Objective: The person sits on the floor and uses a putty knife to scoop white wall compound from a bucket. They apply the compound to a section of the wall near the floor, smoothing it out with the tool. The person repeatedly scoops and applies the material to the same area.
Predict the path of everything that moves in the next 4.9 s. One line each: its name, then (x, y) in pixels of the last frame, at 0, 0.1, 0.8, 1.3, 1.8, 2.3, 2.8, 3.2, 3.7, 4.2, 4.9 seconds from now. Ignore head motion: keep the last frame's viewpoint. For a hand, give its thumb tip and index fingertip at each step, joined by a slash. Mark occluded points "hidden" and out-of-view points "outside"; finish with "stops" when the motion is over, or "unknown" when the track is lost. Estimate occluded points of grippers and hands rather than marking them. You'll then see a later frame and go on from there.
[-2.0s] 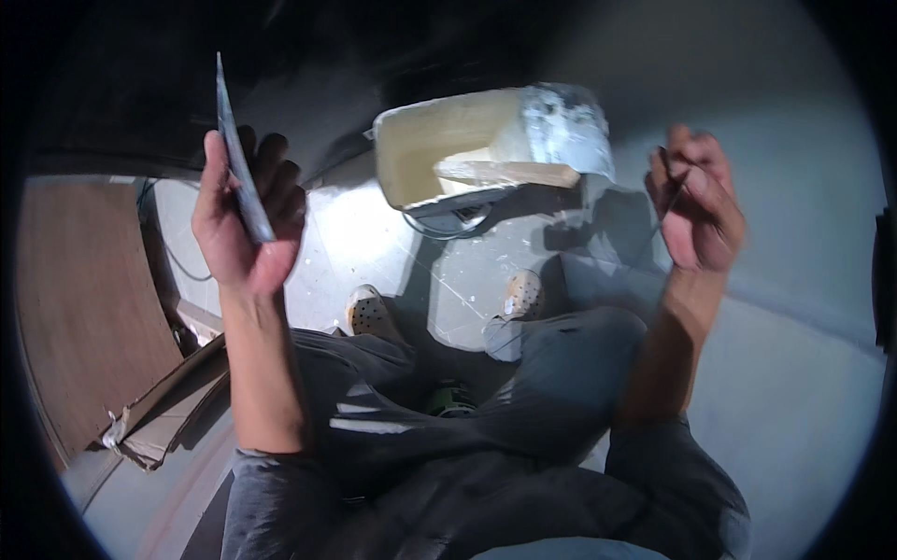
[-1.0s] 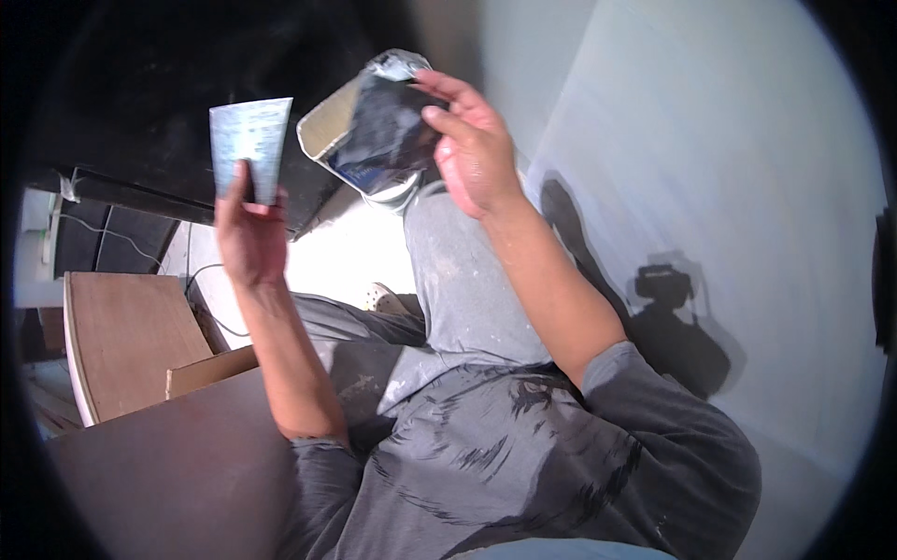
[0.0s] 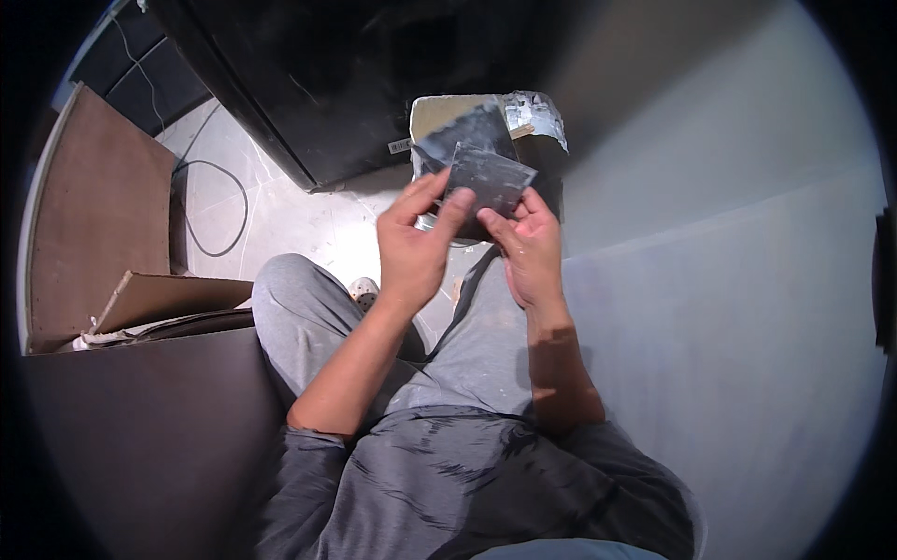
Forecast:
smaller metal scraper blade: (488, 185) (521, 190) (537, 197) (518, 153) (590, 174) (652, 236) (634, 279) (605, 235) (568, 185) (549, 354) (547, 357)
wider metal scraper blade: (455, 133) (422, 119) (374, 127) (373, 120) (372, 126) (432, 127) (440, 112) (433, 111) (430, 133) (516, 213) (518, 288)
wooden stir stick: (519, 132) (519, 132) (479, 135) (464, 123) (516, 117) (570, 124) (552, 142) (572, 165) (506, 129) (490, 139) (490, 139)
left hand: (457, 189)/(454, 171) (425, 165)/(416, 141) (361, 117)/(366, 114) (354, 114)/(365, 113) (356, 117)/(370, 115) (408, 108)/(426, 115) (409, 97)/(437, 103) (416, 99)/(437, 106) (412, 119)/(422, 131) (496, 180)/(507, 203) (516, 259)/(520, 264)
right hand: (492, 211)/(501, 175) (529, 208)/(538, 172) (503, 136)/(514, 116) (482, 87)/(499, 97) (571, 89)/(573, 108) (675, 149)/(653, 153) (638, 183)/(628, 178) (649, 217)/(647, 201) (565, 109)/(561, 108) (563, 330)/(543, 338) (553, 362)/(548, 352)

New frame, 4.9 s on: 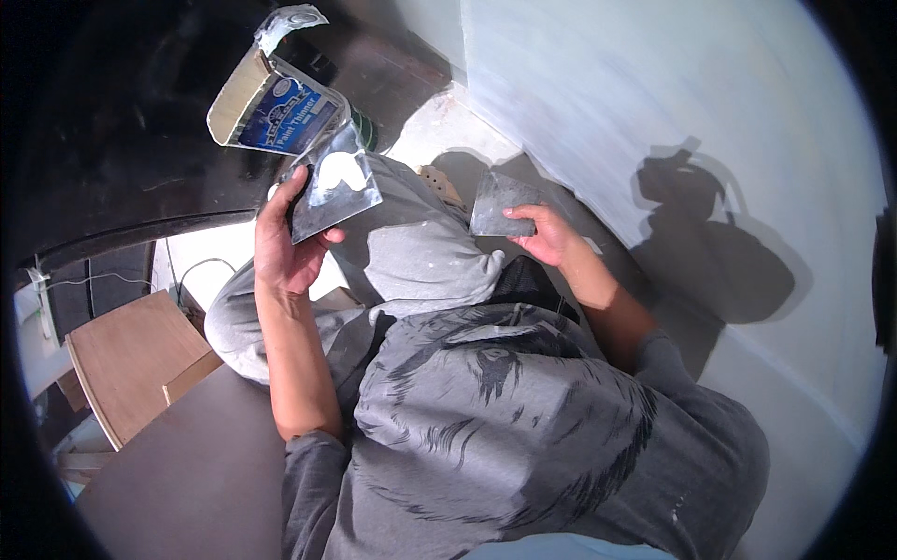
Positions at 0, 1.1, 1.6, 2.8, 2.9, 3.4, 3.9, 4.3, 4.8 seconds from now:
smaller metal scraper blade: (503, 206) (419, 161) (478, 132) (474, 82) (483, 90) (528, 141) (469, 85) (498, 93) (547, 143)
wider metal scraper blade: (335, 185) (282, 176) (343, 178) (347, 159) (344, 166) (350, 164) (348, 170) (352, 159) (380, 147)
left hand: (295, 171)/(323, 164) (241, 159)/(268, 156) (319, 162)/(334, 162) (321, 151)/(333, 153) (321, 153)/(332, 154) (325, 151)/(341, 152) (321, 156)/(336, 157) (324, 152)/(341, 153) (352, 135)/(371, 137)
right hand: (511, 207)/(502, 199) (433, 174)/(395, 160) (489, 136)/(478, 137) (482, 97)/(469, 79) (493, 104)/(478, 87) (529, 147)/(514, 132) (477, 94)/(460, 75) (499, 109)/(489, 88) (549, 154)/(540, 139)

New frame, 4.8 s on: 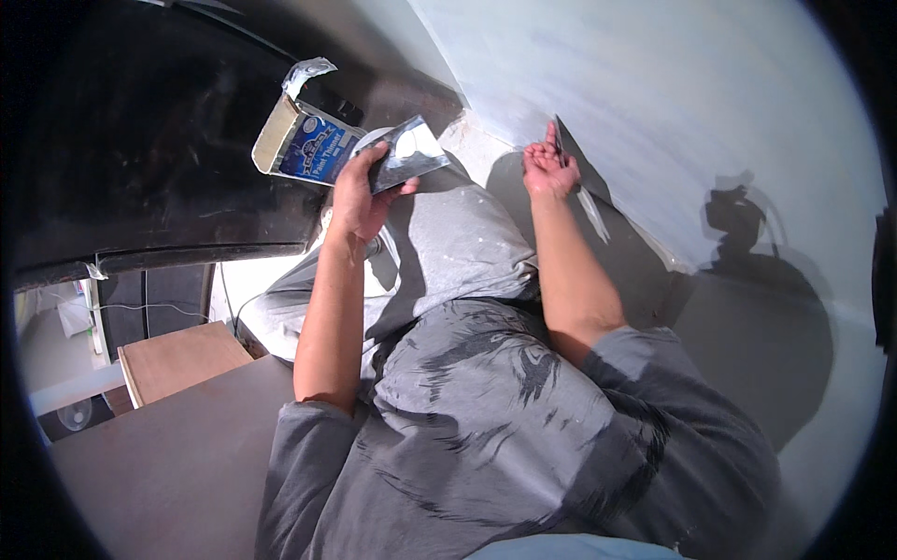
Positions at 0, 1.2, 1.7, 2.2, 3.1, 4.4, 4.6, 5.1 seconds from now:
smaller metal scraper blade: (563, 141) (406, 133) (491, 137) (485, 100) (567, 158) (569, 172) (557, 152) (406, 67)
wider metal scraper blade: (406, 154) (345, 165) (356, 183) (359, 172) (385, 145) (405, 140) (429, 172) (309, 109)
left hand: (381, 145)/(398, 147) (330, 140)/(344, 143) (332, 168)/(341, 170) (333, 162)/(340, 165) (356, 136)/(365, 132) (376, 134)/(386, 131) (401, 161)/(417, 158) (273, 111)/(304, 98)
right hand: (568, 151)/(556, 138) (444, 130)/(394, 134) (503, 135)/(492, 131) (495, 109)/(480, 96) (579, 165)/(562, 147) (587, 186)/(576, 174) (558, 174)/(557, 152) (423, 87)/(404, 50)

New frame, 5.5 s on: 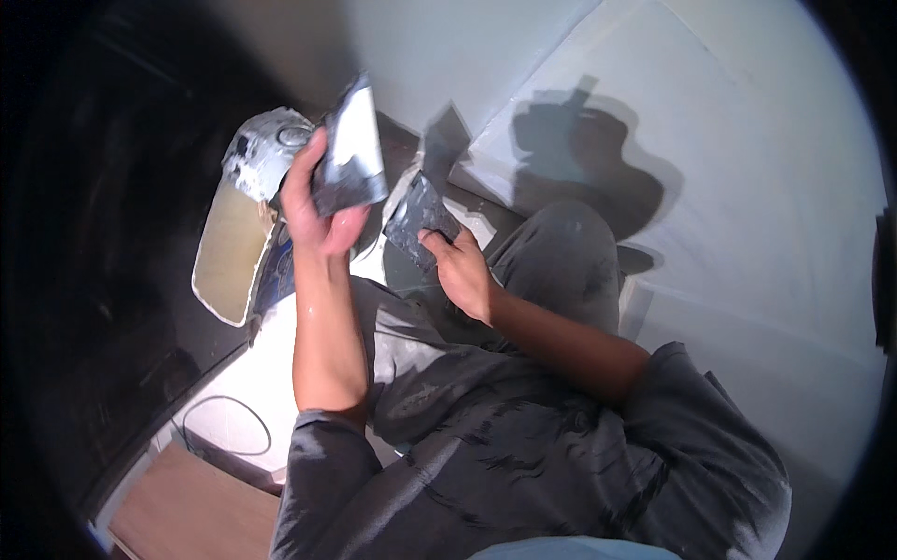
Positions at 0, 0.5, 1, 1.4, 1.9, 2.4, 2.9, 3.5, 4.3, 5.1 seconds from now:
smaller metal scraper blade: (421, 220) (575, 246) (544, 196) (469, 154) (553, 224) (589, 258) (558, 309) (678, 267) (674, 322) (671, 261)
wider metal scraper blade: (350, 150) (413, 109) (336, 259) (351, 254) (451, 244) (558, 271) (523, 273) (549, 295) (615, 323) (452, 180)
left hand: (313, 132)/(345, 116) (390, 99)/(409, 104) (321, 254)/(344, 223) (322, 242)/(348, 241) (427, 245)/(437, 238) (553, 286)/(547, 247) (502, 308)/(519, 261) (524, 333)/(526, 297) (597, 316)/(611, 316) (458, 197)/(444, 187)
right hand: (423, 230)/(419, 221) (567, 249)/(580, 243) (515, 192)/(555, 195) (437, 168)/(484, 149) (553, 253)/(558, 218) (596, 275)/(593, 246) (582, 299)/(572, 309) (694, 273)/(681, 255) (664, 327)/(679, 328) (672, 269)/(671, 253)

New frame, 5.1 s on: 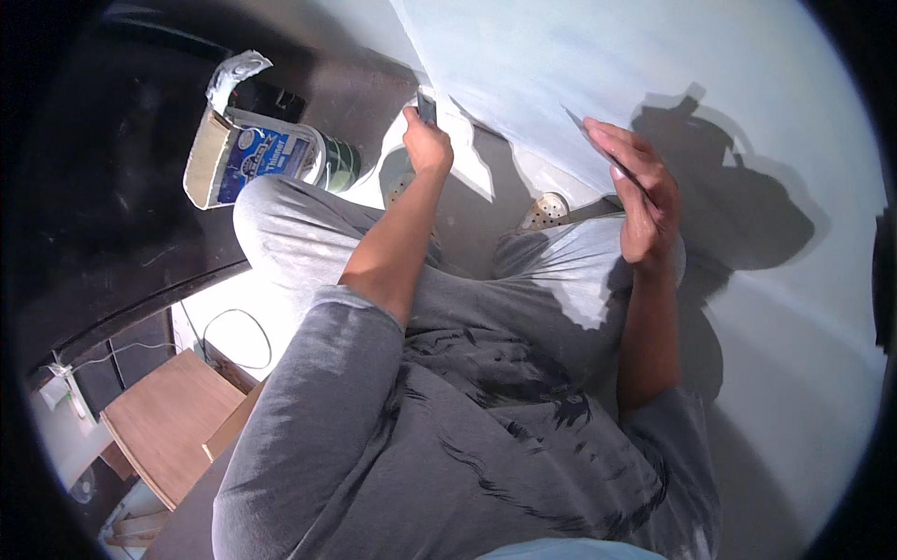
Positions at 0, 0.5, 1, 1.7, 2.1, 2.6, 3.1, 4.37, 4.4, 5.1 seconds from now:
smaller metal scraper blade: (610, 154) (613, 161) (617, 160) (613, 158) (605, 157) (603, 156) (603, 152) (606, 150) (606, 149) (589, 155)
wider metal scraper blade: (426, 109) (429, 92) (453, 100) (451, 114) (441, 101) (457, 103) (537, 149) (537, 144) (544, 147) (446, 112)
left hand: (431, 125)/(420, 116) (440, 112)/(437, 107) (462, 116)/(447, 104) (451, 133)/(441, 120) (449, 118)/(435, 105) (470, 114)/(457, 106) (538, 162)/(520, 144) (534, 152)/(511, 131) (539, 157)/(517, 135) (452, 128)/(440, 114)

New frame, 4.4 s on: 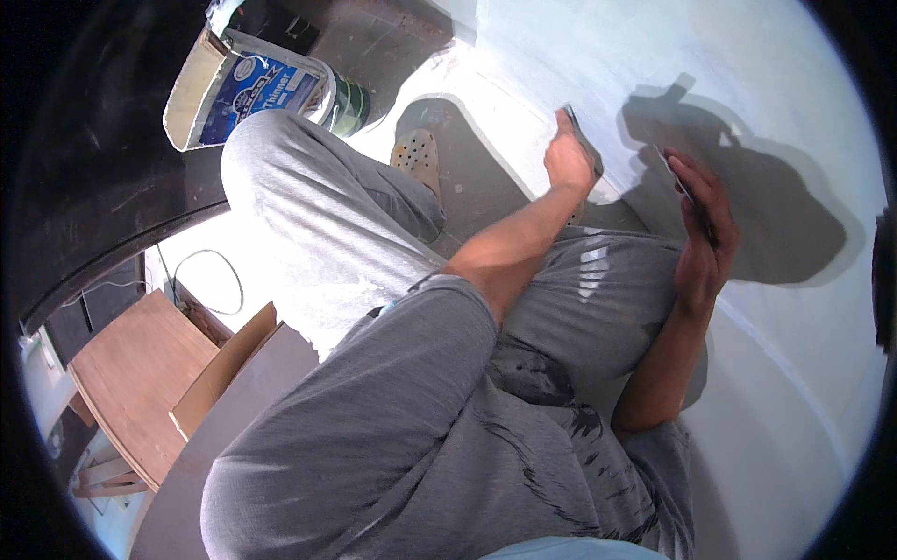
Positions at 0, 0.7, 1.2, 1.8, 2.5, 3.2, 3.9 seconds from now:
smaller metal scraper blade: (681, 182) (663, 182) (668, 192) (672, 192) (673, 189) (649, 171) (640, 166)
wider metal scraper blade: (583, 137) (482, 72) (495, 75) (582, 155) (546, 112) (440, 81) (482, 78)
left hand: (576, 146)/(557, 116) (485, 90)/(474, 73) (499, 89)/(484, 73) (574, 171)/(568, 145) (539, 120)/(523, 93) (434, 84)/(432, 81) (471, 77)/(474, 84)
right hand: (685, 204)/(675, 163) (675, 212)/(661, 170) (677, 227)/(664, 176) (679, 218)/(666, 174) (678, 205)/(664, 166) (650, 189)/(628, 147) (644, 184)/(623, 151)

